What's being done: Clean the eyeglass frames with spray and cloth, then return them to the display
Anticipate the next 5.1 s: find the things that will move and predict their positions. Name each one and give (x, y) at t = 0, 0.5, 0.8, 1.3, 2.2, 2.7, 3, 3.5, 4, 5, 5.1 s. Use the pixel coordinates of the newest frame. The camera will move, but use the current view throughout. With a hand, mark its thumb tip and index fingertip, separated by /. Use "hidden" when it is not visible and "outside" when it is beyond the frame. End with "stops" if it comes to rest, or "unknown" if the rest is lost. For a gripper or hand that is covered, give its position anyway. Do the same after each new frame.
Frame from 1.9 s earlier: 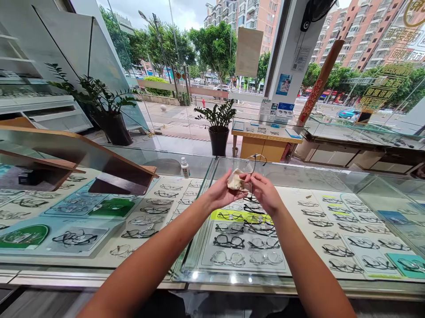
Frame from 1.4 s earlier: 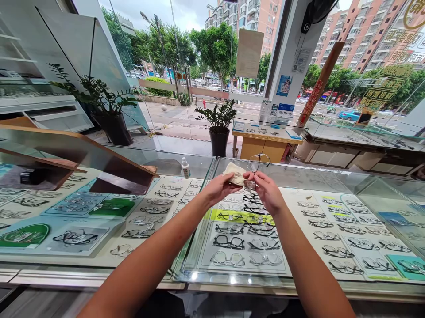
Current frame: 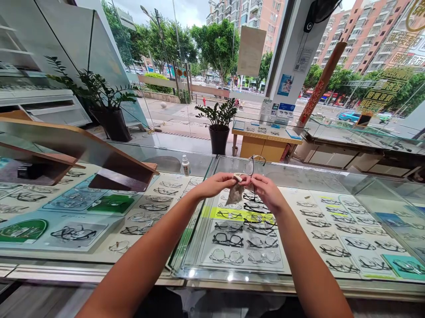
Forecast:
beige cleaning cloth: (235, 190) (234, 186) (234, 184) (236, 186) (231, 177) (242, 173) (243, 172) (236, 169) (236, 173) (248, 172) (248, 173)
left hand: (239, 183)/(243, 185) (238, 176)/(242, 181) (237, 175)/(239, 179) (238, 176)/(237, 180) (228, 166)/(223, 170) (239, 172)/(233, 175) (240, 173)/(233, 175) (234, 165)/(229, 169) (234, 165)/(233, 164) (242, 175)/(243, 173) (242, 179)/(243, 176)
right hand: (250, 178)/(248, 185) (251, 176)/(249, 183) (254, 174)/(252, 181) (253, 175)/(251, 182) (250, 177)/(249, 185) (253, 175)/(247, 180) (252, 176)/(247, 180) (251, 177)/(245, 182) (245, 181)/(241, 188) (242, 184)/(238, 192) (242, 185)/(240, 193)

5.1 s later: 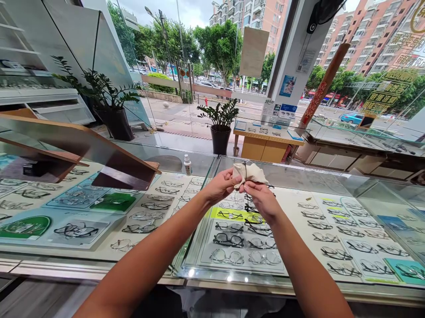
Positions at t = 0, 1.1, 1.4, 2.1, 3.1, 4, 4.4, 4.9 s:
thin metal-framed eyeglasses: (246, 177) (244, 176) (244, 175) (243, 177) (241, 179) (248, 175) (257, 173) (259, 170)
beige cleaning cloth: (250, 173) (244, 177) (247, 171) (245, 174) (243, 178) (242, 172) (242, 178) (251, 183)
left hand: (244, 179)/(245, 176) (244, 176)/(240, 176) (239, 169)/(243, 176) (240, 169)/(243, 175) (238, 166)/(241, 179) (236, 164)/(245, 166) (239, 178)/(248, 172) (252, 188)/(260, 177)
right hand: (244, 185)/(241, 193) (241, 186)/(238, 191) (245, 182)/(241, 186) (243, 185)/(240, 190) (239, 187)/(237, 191) (246, 181)/(242, 187) (260, 173)/(254, 178) (262, 172)/(257, 175)

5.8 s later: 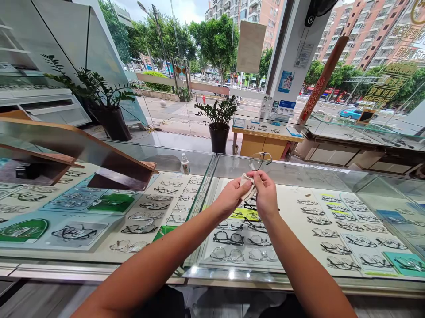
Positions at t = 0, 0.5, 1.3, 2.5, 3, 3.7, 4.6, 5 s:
thin metal-framed eyeglasses: (256, 171) (254, 172) (248, 176) (237, 186) (236, 187) (243, 177) (249, 184) (246, 186)
beige cleaning cloth: (247, 185) (248, 185) (245, 191) (234, 188) (237, 199) (240, 191) (248, 192) (247, 194)
left hand: (253, 182)/(257, 177) (251, 180)/(254, 177) (245, 173)/(251, 177) (234, 175)/(238, 188) (238, 193)/(242, 201) (249, 191)/(247, 191) (253, 186)/(250, 193) (253, 190)/(251, 192)
right hand: (255, 173)/(248, 177) (254, 173)/(249, 173) (249, 175)/(247, 174) (256, 189)/(249, 195) (247, 197)/(238, 200) (244, 182)/(245, 184) (252, 180)/(253, 185) (250, 182)/(250, 186)

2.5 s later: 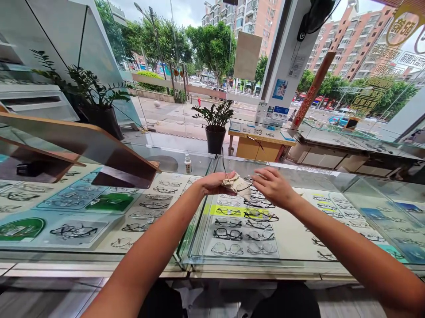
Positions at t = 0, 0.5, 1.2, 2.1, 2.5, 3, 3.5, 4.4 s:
thin metal-framed eyeglasses: (240, 183) (239, 183) (245, 175) (249, 181) (247, 182) (249, 180) (248, 183) (245, 182)
beige cleaning cloth: (236, 185) (240, 194) (242, 187) (249, 187) (249, 190) (249, 190) (242, 174) (248, 176)
left hand: (237, 173)/(240, 184) (242, 187)/(244, 195) (251, 187)/(247, 188) (254, 182)/(250, 189) (254, 186)/(252, 189) (252, 185)/(249, 190) (239, 168)/(243, 173) (249, 178)/(245, 179)
right hand: (257, 184)/(250, 191) (249, 192)/(241, 194) (246, 179)/(246, 182) (252, 177)/(253, 182) (251, 179)/(251, 183) (253, 177)/(253, 183) (248, 183)/(247, 187) (246, 185)/(244, 187)

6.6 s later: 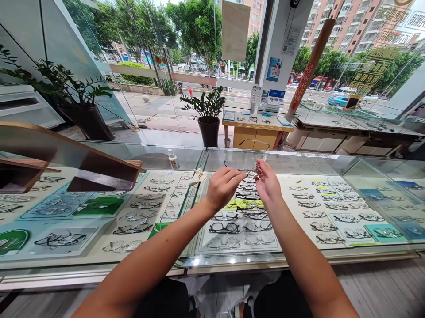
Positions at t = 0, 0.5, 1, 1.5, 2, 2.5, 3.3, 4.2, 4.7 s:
thin metal-framed eyeglasses: (251, 165) (238, 145) (241, 123) (239, 121) (242, 122) (242, 123) (242, 124) (239, 124) (246, 126)
left hand: (243, 180)/(249, 179) (223, 136)/(223, 136) (202, 111)/(202, 111) (202, 111)/(201, 106) (202, 119)/(202, 110) (199, 117)/(199, 111) (199, 120)/(204, 108) (198, 116)/(200, 109) (208, 123)/(210, 114)
right hand: (261, 161)/(258, 161) (256, 165)/(246, 150) (281, 123)/(276, 117) (278, 125)/(280, 118) (280, 125)/(280, 119) (281, 128)/(281, 120) (281, 125)/(281, 119) (277, 129)/(277, 123) (283, 124)/(282, 120)

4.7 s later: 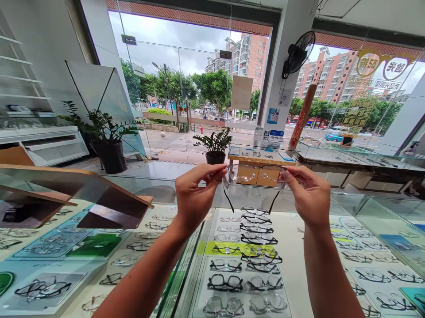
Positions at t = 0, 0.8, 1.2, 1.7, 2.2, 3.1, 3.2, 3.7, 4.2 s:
thin metal-framed eyeglasses: (254, 175) (253, 175) (250, 174) (252, 174) (249, 173) (245, 178) (244, 177) (244, 178) (238, 187)
left hand: (226, 173)/(227, 167) (225, 171)/(226, 166) (217, 169)/(220, 165) (221, 170)/(222, 165) (219, 172)/(223, 167) (225, 172)/(224, 169) (223, 171)/(222, 169) (221, 173)/(220, 172) (221, 173)/(220, 172)
right hand: (284, 174)/(283, 169) (284, 174)/(283, 169) (281, 177)/(280, 172) (282, 174)/(280, 169) (277, 168)/(272, 170) (270, 172)/(267, 173) (269, 172)/(266, 175) (268, 172)/(265, 175) (256, 184)/(254, 184)

